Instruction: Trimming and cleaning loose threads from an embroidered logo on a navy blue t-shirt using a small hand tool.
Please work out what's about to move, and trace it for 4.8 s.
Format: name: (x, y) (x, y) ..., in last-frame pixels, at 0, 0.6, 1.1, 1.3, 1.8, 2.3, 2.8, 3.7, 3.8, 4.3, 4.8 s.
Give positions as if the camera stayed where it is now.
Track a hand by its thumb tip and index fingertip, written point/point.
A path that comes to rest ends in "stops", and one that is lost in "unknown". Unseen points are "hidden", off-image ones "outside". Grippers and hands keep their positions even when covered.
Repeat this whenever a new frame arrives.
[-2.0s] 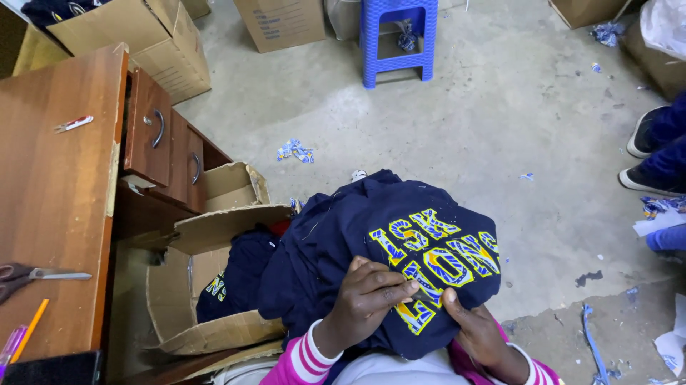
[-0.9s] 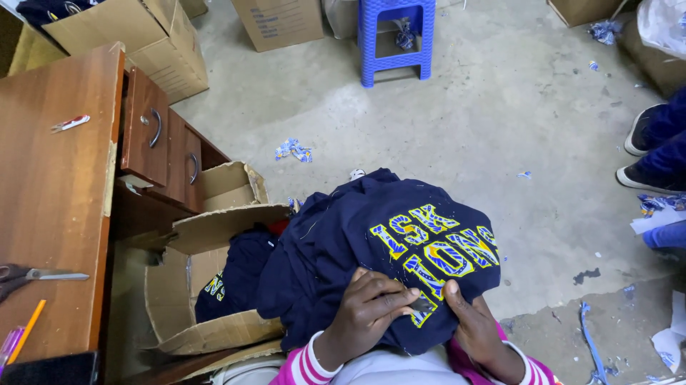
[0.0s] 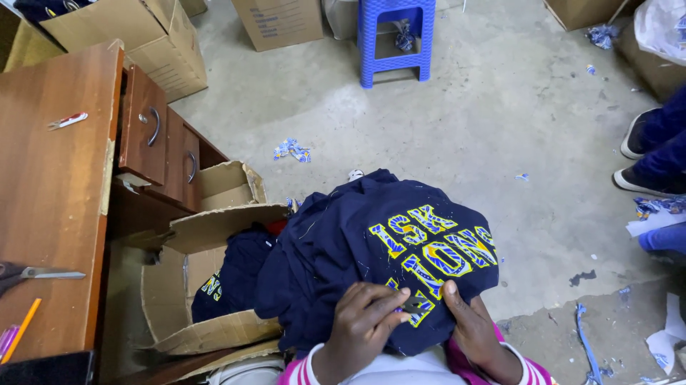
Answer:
navy t-shirt with embroidered logo: (378, 257) (375, 256) (377, 256) (376, 257) (372, 258) (375, 257) (375, 257) (369, 258) stops
purple thread snips with dark blades: (408, 306) (406, 304) (405, 302) (382, 296) (380, 283) (402, 294) (401, 296) stops
left hand: (411, 313)/(408, 294) (406, 310)/(403, 288) (406, 310)/(403, 292) (391, 304)/(387, 284) (387, 288)/(388, 271) (398, 301)/(398, 283) (396, 301)/(400, 283) (394, 303)/(405, 295) (392, 298)/(407, 295) (399, 299)/(408, 288) (390, 294)/(402, 292)
right hand: (445, 310)/(450, 286) (439, 312)/(428, 295) (429, 317)/(413, 291) (417, 327)/(407, 296) (419, 311)/(406, 284) (418, 303)/(421, 270) (414, 307)/(421, 272) (442, 309)/(440, 290) (437, 311)/(438, 290) (432, 306)/(430, 281) (429, 296)/(415, 269)

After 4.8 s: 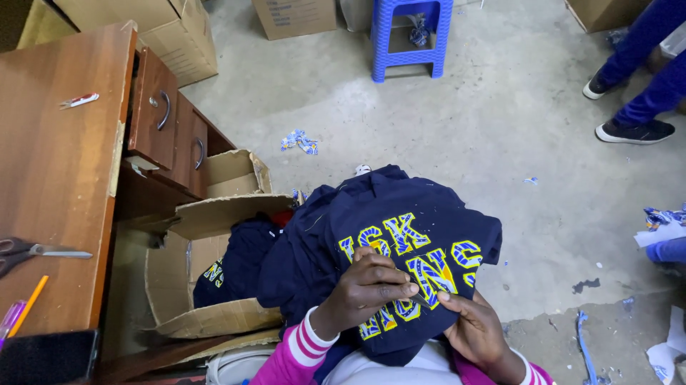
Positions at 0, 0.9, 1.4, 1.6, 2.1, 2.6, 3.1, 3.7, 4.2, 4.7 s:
left hand: (402, 290)/(416, 288) (402, 293)/(410, 284) (401, 293)/(407, 282) (403, 295)/(410, 283) (412, 297)/(418, 288) (404, 294)/(411, 284) (406, 293)/(412, 283) (415, 298)/(420, 285) (412, 289)/(414, 272) (412, 291)/(420, 286)
right hand: (439, 295)/(426, 266) (445, 297)/(438, 269) (446, 299)/(440, 271) (445, 296)/(436, 268) (440, 307)/(441, 284) (443, 296)/(434, 268) (443, 299)/(437, 270) (486, 267)/(456, 250) (436, 304)/(426, 278) (433, 316)/(423, 283)

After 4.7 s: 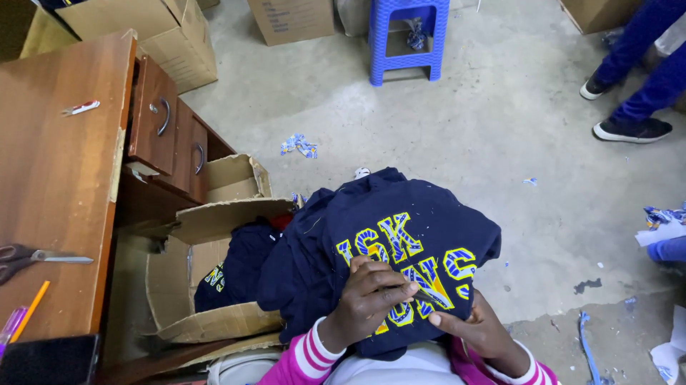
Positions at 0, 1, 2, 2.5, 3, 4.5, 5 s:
purple thread snips with dark blades: (418, 294) (417, 305) (409, 303) (411, 306) (409, 297) (413, 304) (393, 276)
left hand: (409, 292)/(416, 288) (409, 304)/(414, 294) (402, 300)/(413, 298) (405, 305)/(410, 294) (404, 301)/(409, 288) (409, 304)/(412, 289) (392, 279)/(388, 265)
right hand: (430, 318)/(420, 285) (428, 326)/(418, 283) (423, 328)/(405, 289) (429, 331)/(412, 289) (430, 306)/(432, 269) (450, 315)/(436, 272) (444, 315)/(437, 271)

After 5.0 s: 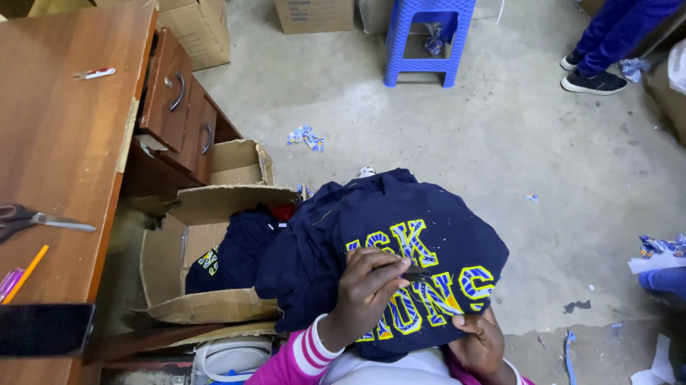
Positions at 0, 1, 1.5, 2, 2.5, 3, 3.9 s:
purple thread snips with dark blades: (411, 275) (391, 292) (397, 298) stops
left hand: (408, 277)/(407, 263) (402, 297)/(392, 279) (406, 305)/(397, 287) (404, 299)/(393, 283) (404, 302)/(395, 285) stops
right hand: (454, 319)/(449, 274) (438, 305)/(428, 276) (443, 295)/(445, 273) (425, 297)/(425, 276) (419, 301)/(427, 276) (419, 301)/(428, 279) (428, 300)/(454, 272)

